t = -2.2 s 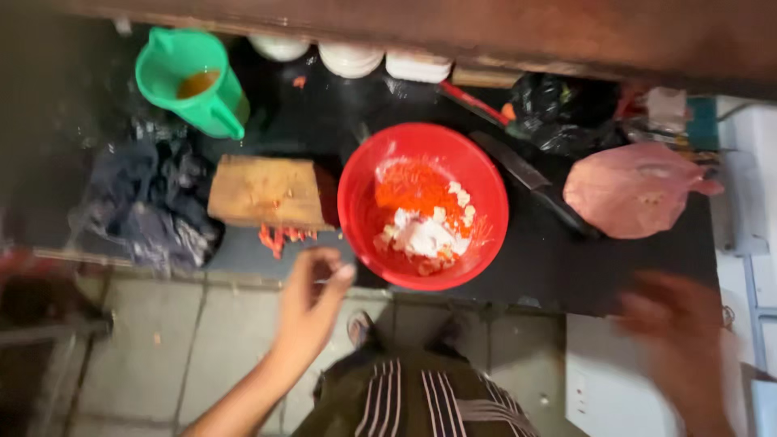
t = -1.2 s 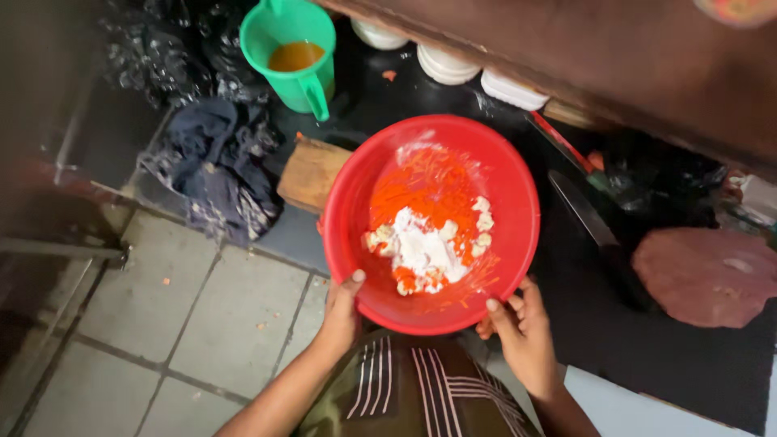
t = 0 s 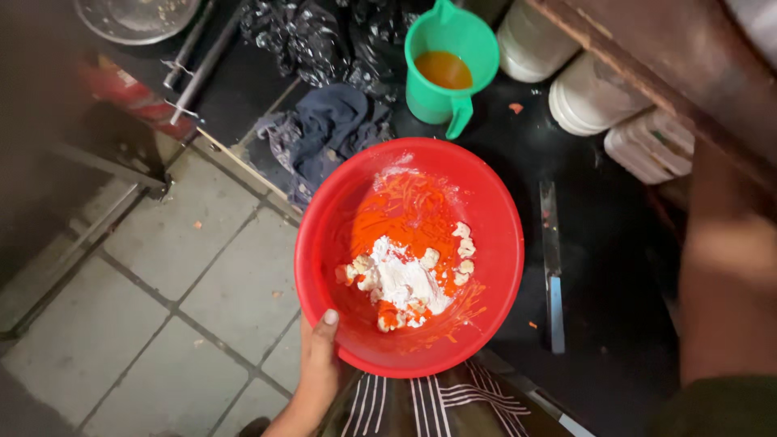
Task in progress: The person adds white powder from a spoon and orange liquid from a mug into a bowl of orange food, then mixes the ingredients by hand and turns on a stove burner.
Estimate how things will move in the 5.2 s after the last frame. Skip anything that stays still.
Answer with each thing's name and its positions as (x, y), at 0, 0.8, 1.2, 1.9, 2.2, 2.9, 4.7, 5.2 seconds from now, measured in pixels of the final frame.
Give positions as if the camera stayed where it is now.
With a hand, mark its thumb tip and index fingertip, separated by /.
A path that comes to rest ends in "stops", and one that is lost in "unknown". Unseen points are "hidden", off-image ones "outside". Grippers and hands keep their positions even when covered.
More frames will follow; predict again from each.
red plastic mixing bowl: (409, 257) (513, 214) (530, 214) (529, 216) (517, 213) (422, 264) (397, 163) (455, 284)
metal spoon: hidden hidden (625, 241) (616, 261) (623, 231) hidden hidden hidden
left hand: (331, 311)/(330, 278) (444, 251)/(428, 221) (456, 257)/(441, 226) (454, 255)/(441, 223) (439, 252)/(429, 220) (341, 317)/(351, 282) outside unknown
right hand: (686, 7)/(675, 21) (770, 109)/(769, 108) (703, 300)/(701, 293) (683, 317)/(683, 309) (698, 287)/(700, 277) (764, 118)/(747, 115) (443, 179)/(452, 164) (477, 332)/(497, 318)

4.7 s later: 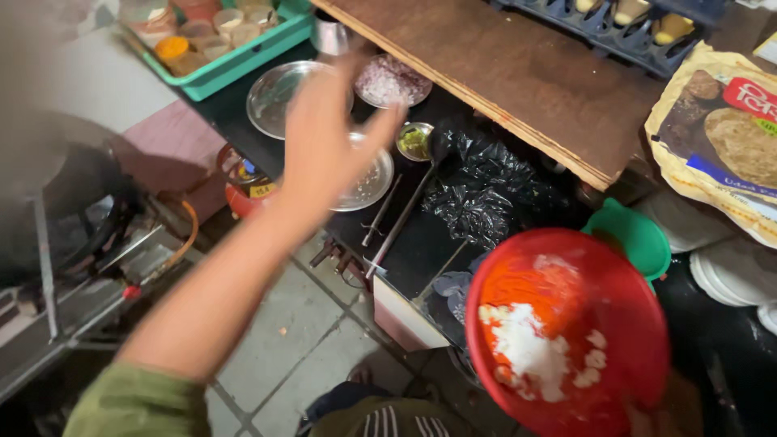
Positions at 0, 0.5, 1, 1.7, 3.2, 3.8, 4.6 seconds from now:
red plastic mixing bowl: (567, 331) outside outside outside outside stops
small pink jar: hidden hidden (468, 356) outside outside outside outside
red jar lid: hidden hidden (515, 359) outside outside outside outside
right hand: (630, 359)/(630, 340) outside outside outside outside outside outside

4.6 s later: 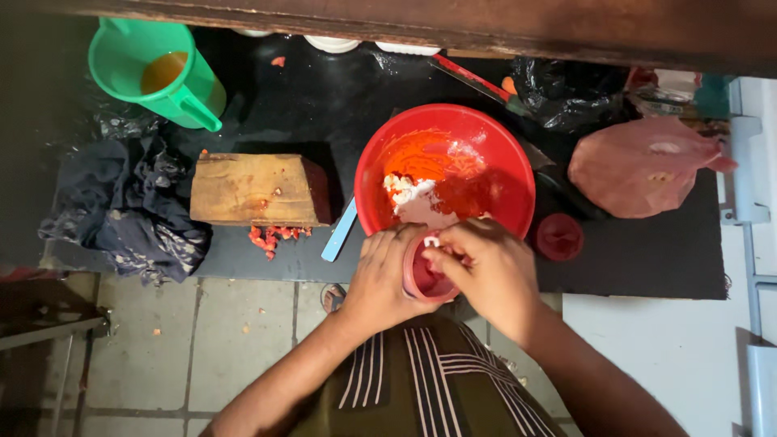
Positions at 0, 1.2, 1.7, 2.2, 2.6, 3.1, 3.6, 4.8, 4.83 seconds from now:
small pink jar: (432, 268) (358, 260) (376, 263) (389, 259) (427, 264) (413, 271) (411, 282) (291, 254) (284, 251)
red jar lid: (560, 237) (560, 237) (560, 237) (560, 237) (558, 236) (556, 235) (445, 266) (223, 262) (209, 260)
small plastic scoop: (432, 249) (466, 212) (488, 223) (504, 219) (441, 261) (409, 253) (413, 262) hidden hidden
left hand: (445, 296)/(424, 230) (383, 285)/(336, 232) (398, 287)/(358, 233) (410, 289)/(375, 228) (444, 296)/(415, 229) (438, 306)/(393, 233) (428, 314)/(398, 239) (317, 271)/(265, 216) (309, 266)/(253, 212)
right hand: (429, 258)/(440, 243) (477, 215)/(484, 217) (514, 222)/(511, 231) (523, 223)/(526, 234) (541, 238)/(531, 230) (535, 258)/(571, 217) (474, 306)/(490, 217) (275, 279)/(270, 200) (269, 279)/(259, 196)

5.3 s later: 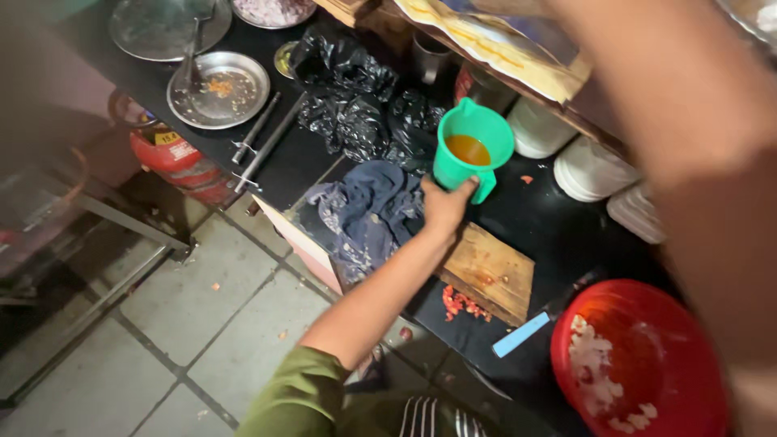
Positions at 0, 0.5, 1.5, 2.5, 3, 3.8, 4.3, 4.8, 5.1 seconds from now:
green plastic mug: (472, 147) (477, 145) (652, 333) (659, 307) (630, 307) (597, 300) (593, 289) (539, 193) (523, 190)
left hand: (474, 179)/(432, 171) (478, 158)/(440, 158) (611, 309)/(623, 283) (623, 290)/(641, 264) (589, 295)/(604, 267) (558, 288)/(574, 256) (555, 275)/(571, 247) (514, 177)/(521, 166) (504, 175)/(506, 163)
right hand: (475, 72)/(497, 17) (487, 97)/(513, 51) (683, 382)/(680, 370) (745, 351)/(755, 374) (679, 382)/(685, 404) (646, 363)/(639, 381) (647, 384)/(638, 376) (674, 411)/(667, 399) (637, 407)/(649, 382)

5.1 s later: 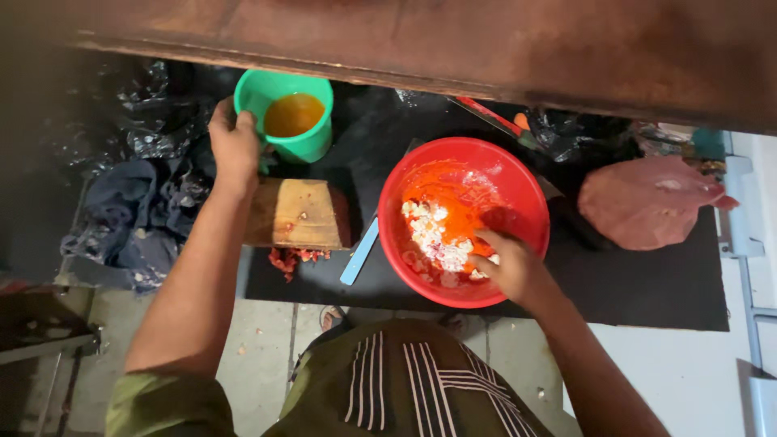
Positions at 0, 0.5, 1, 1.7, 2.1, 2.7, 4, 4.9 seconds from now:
red plastic mixing bowl: (464, 222) (464, 222) (469, 224) (477, 232) (478, 236) (478, 232) (484, 237) (485, 238)
left hand: (246, 112)/(246, 96) (397, 233)/(369, 205) (397, 254)/(385, 229) (406, 254)/(388, 229) (406, 253)/(391, 228) (406, 254)/(393, 229) (411, 258)/(397, 238) (414, 257)/(401, 236)
right hand: (475, 260)/(480, 231) (443, 257)/(430, 249) (432, 247)/(445, 222) (469, 259)/(468, 237) (442, 284)/(437, 270) (462, 245)/(460, 224) (478, 257)/(463, 246) (478, 284)/(476, 276)

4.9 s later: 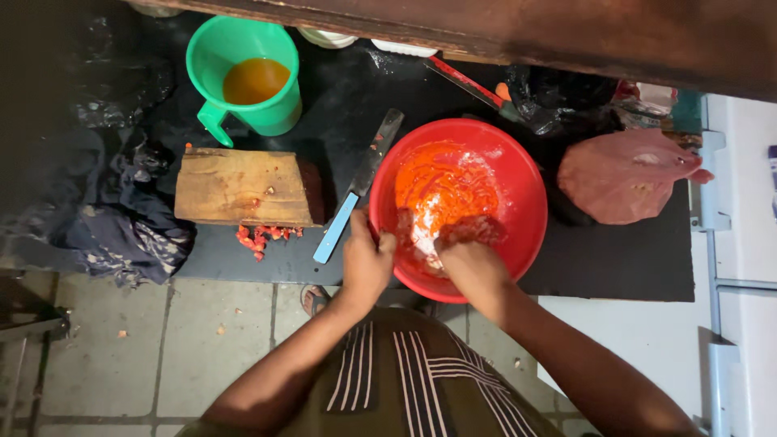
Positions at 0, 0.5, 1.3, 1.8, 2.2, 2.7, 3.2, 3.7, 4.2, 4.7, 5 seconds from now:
green plastic mug: (245, 76) (245, 76) (301, 80) (397, 141) (410, 152) (381, 125) (285, 86) (273, 93) stops
left hand: (385, 231)/(372, 209) (366, 212)/(338, 187) (249, 83)/(248, 39) (373, 146)/(375, 95) (386, 160)/(396, 106) (333, 123)/(340, 97) (242, 86)/(249, 75) (367, 214)/(331, 166) (370, 229)/(359, 201) (371, 228)/(357, 201) (371, 229)/(363, 207)
right hand: (451, 257)/(450, 249) (477, 234)/(478, 210) (457, 219)/(455, 218) (440, 215)/(432, 208) (434, 201)/(420, 203) (461, 211)/(452, 215) (467, 242)/(468, 230) (419, 252)/(426, 209) (431, 260)/(416, 245) (419, 262)/(405, 252) (425, 260)/(410, 224)

